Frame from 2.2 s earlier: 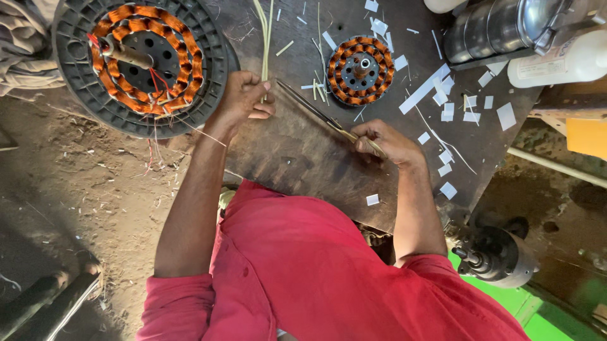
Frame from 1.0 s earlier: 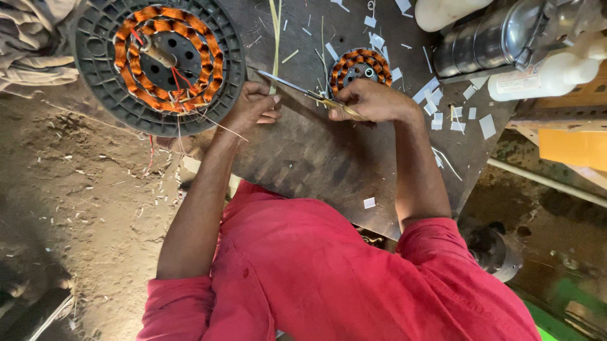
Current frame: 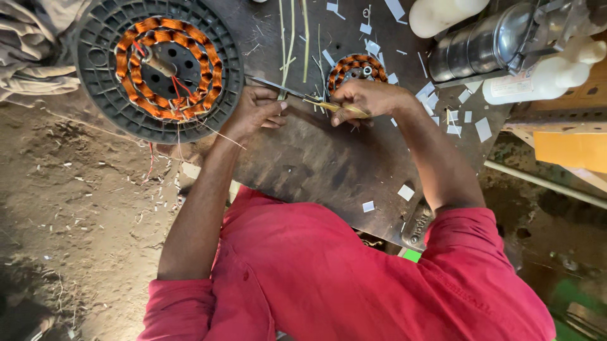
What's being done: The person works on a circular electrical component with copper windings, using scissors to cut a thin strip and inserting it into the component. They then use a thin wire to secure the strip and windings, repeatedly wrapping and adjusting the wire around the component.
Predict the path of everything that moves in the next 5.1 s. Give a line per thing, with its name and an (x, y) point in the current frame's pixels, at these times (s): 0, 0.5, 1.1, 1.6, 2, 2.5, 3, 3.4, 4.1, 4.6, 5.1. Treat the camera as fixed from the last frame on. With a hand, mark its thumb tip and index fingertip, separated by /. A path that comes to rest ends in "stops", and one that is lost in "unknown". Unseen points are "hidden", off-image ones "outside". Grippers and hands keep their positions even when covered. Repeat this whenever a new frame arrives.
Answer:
brass-handled scissors: (313, 99) (328, 123) (327, 162) (316, 156) stops
large copper-wound stator with lead wires: (169, 69) (169, 69) (169, 69) (169, 69) (169, 69) (157, 61) (205, 118) (199, 128) (218, 132) (220, 130) (221, 129)
black plastic spool: (159, 66) (159, 66) (159, 66) (159, 66) (159, 66) (154, 63) (199, 113) (195, 121) stops
bunch of long cream sleeving strips: (288, 43) outside stops
short cream sleeve piece: hidden hidden hidden hidden hidden hidden hidden hidden (249, 106) (263, 97) (250, 110)
left hand: (284, 104)/(284, 100) (287, 133)/(292, 118) (305, 194)/(316, 191) (295, 92)/(295, 87) (295, 85)/(298, 60) (101, 90)/(96, 65) (161, 135)/(146, 106) (160, 141)/(114, 120) (247, 136)/(246, 113) (247, 126)/(243, 114) (246, 125)/(242, 114)
right hand: (333, 125)/(345, 122) (339, 150)/(349, 142) (326, 137)/(324, 132) (313, 99)/(309, 93) (321, 110)/(320, 97) (323, 103)/(319, 95) (319, 102)/(318, 95) (321, 101)/(315, 80) (259, 123)/(256, 115) (284, 89)/(282, 69) (279, 97)/(284, 80)

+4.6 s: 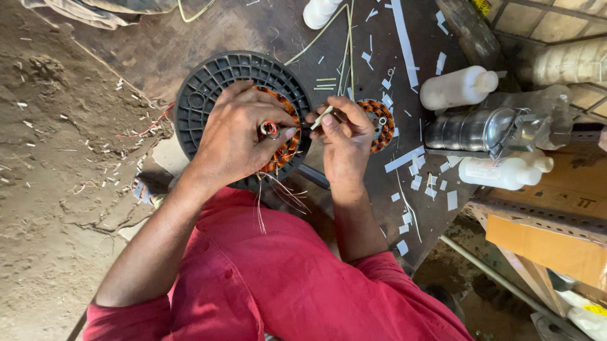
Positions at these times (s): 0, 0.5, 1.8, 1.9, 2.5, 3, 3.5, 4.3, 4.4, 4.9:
short cream sleeve piece: (322, 117) (312, 124) (297, 128) (294, 127) (280, 138) stops
left hand: (291, 135)/(291, 124) (292, 134)/(291, 123) (271, 143)/(275, 117) (271, 144)/(272, 122) (263, 144)/(275, 121) (244, 145)/(261, 118) (239, 178)/(261, 146) (249, 168)/(258, 149) (246, 173)/(258, 148) (274, 148)/(293, 122)
right hand: (329, 116)/(334, 100) (326, 122)/(334, 110) (297, 133)/(311, 114) (293, 133)/(306, 116) (301, 137)/(303, 134) (335, 134)/(343, 127) (281, 170)/(284, 156) (276, 168)/(275, 157) (278, 158)/(279, 150) (291, 147)/(295, 142)

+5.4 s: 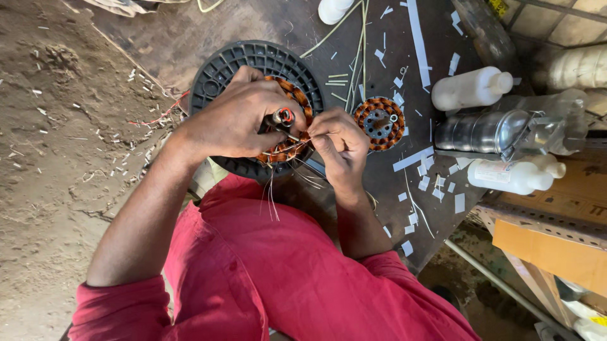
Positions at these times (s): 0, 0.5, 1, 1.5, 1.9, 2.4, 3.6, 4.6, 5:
short cream sleeve piece: hidden hidden hidden hidden (338, 115) (334, 115) (292, 140) hidden hidden
left hand: (279, 144)/(296, 134) (271, 142)/(300, 125) (292, 152)/(299, 133) (302, 137)/(298, 125) (302, 134)/(296, 124) (300, 134)/(297, 121) (269, 141)/(284, 111) (246, 163)/(266, 139) (255, 162)/(267, 144)
right hand: (313, 136)/(314, 134) (304, 189)/(303, 180) (296, 142)/(304, 136) (328, 122)/(337, 119) (343, 116)/(350, 102) (340, 115)/(346, 106) (294, 152)/(312, 150) (286, 149)/(300, 148) (289, 152)/(286, 145)

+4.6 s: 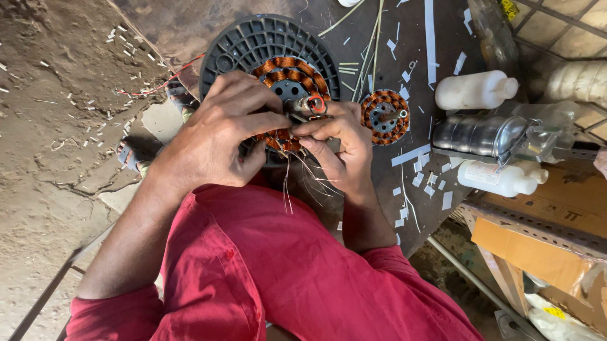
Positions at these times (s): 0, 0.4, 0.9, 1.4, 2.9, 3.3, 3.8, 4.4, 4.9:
short cream sleeve piece: hidden hidden hidden hidden hidden hidden (367, 99) (346, 113) (344, 114)
short cream sleeve piece: hidden hidden hidden hidden hidden hidden (370, 101) (360, 107) (360, 109)
left hand: (257, 149)/(283, 125) (266, 149)/(283, 130) (276, 136)/(280, 127) (283, 120)/(282, 112) (299, 131)/(296, 128) (299, 131)/(299, 125) (300, 130)/(301, 121) (299, 133)/(300, 124) (296, 134)/(300, 125)
right hand: (301, 137)/(316, 137) (305, 141)/(302, 133) (305, 143)/(292, 134) (294, 150)/(297, 138) (353, 68)/(346, 56) (351, 72)/(352, 65) (361, 103)/(376, 81) (351, 112)/(367, 103) (348, 113)/(368, 104)

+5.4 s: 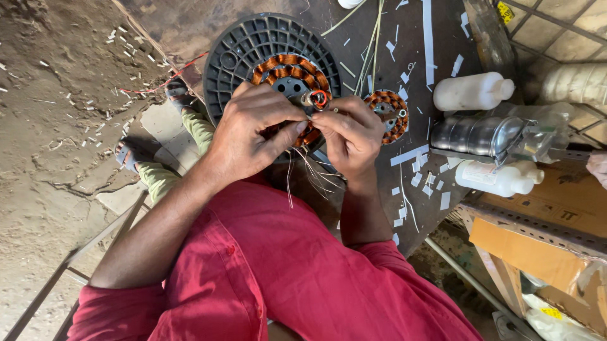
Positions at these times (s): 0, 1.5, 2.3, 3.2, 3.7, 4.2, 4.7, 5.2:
short cream sleeve piece: (315, 117) (326, 120) (316, 121) (291, 124) stops
left hand: (300, 131)/(303, 121) (301, 131)/(302, 121) (295, 126)/(304, 114) (280, 131)/(275, 118) (308, 137)/(306, 118) (301, 132)/(308, 123) (306, 124)/(305, 116) (303, 123)/(303, 115)
right hand: (315, 119)/(318, 113) (337, 118)/(355, 104) (323, 122)/(343, 108) (370, 110)/(381, 103) (311, 121)/(317, 117) (357, 102)/(354, 101) (352, 106)/(362, 88) (348, 105)/(356, 92)

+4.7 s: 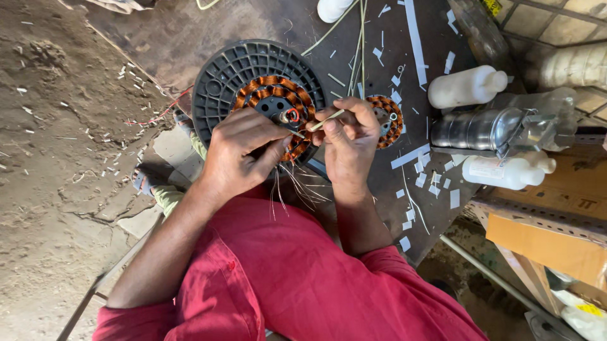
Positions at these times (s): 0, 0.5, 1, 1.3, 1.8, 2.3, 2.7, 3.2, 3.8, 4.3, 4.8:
short cream sleeve piece: (294, 134) (294, 134) (294, 134) (294, 134) (294, 134) (294, 134) (294, 134) (294, 134) (294, 134) (290, 138) (280, 143)
short cream sleeve piece: (327, 120) (322, 119) (322, 121) (311, 125) (303, 131) (304, 132) (295, 133) (283, 135) (270, 138) (274, 143) (275, 140)
left hand: (287, 142)/(284, 134) (284, 141)/(282, 134) (282, 143)/(285, 134) (286, 142)/(283, 132) (278, 143)/(279, 127) (275, 139)/(273, 121) (272, 139)/(272, 115) (287, 158)/(293, 149) (257, 153)/(256, 149) (259, 166)/(272, 153) (268, 164)/(276, 145)
right hand: (331, 120)/(339, 102) (326, 119)/(333, 106) (322, 121)/(333, 106) (311, 131)/(320, 115) (295, 133)/(302, 121) (296, 133)/(307, 120) (293, 136)/(300, 118) (285, 139)/(306, 115) (335, 131)/(345, 110) (302, 160)/(307, 147) (292, 168)/(282, 158)

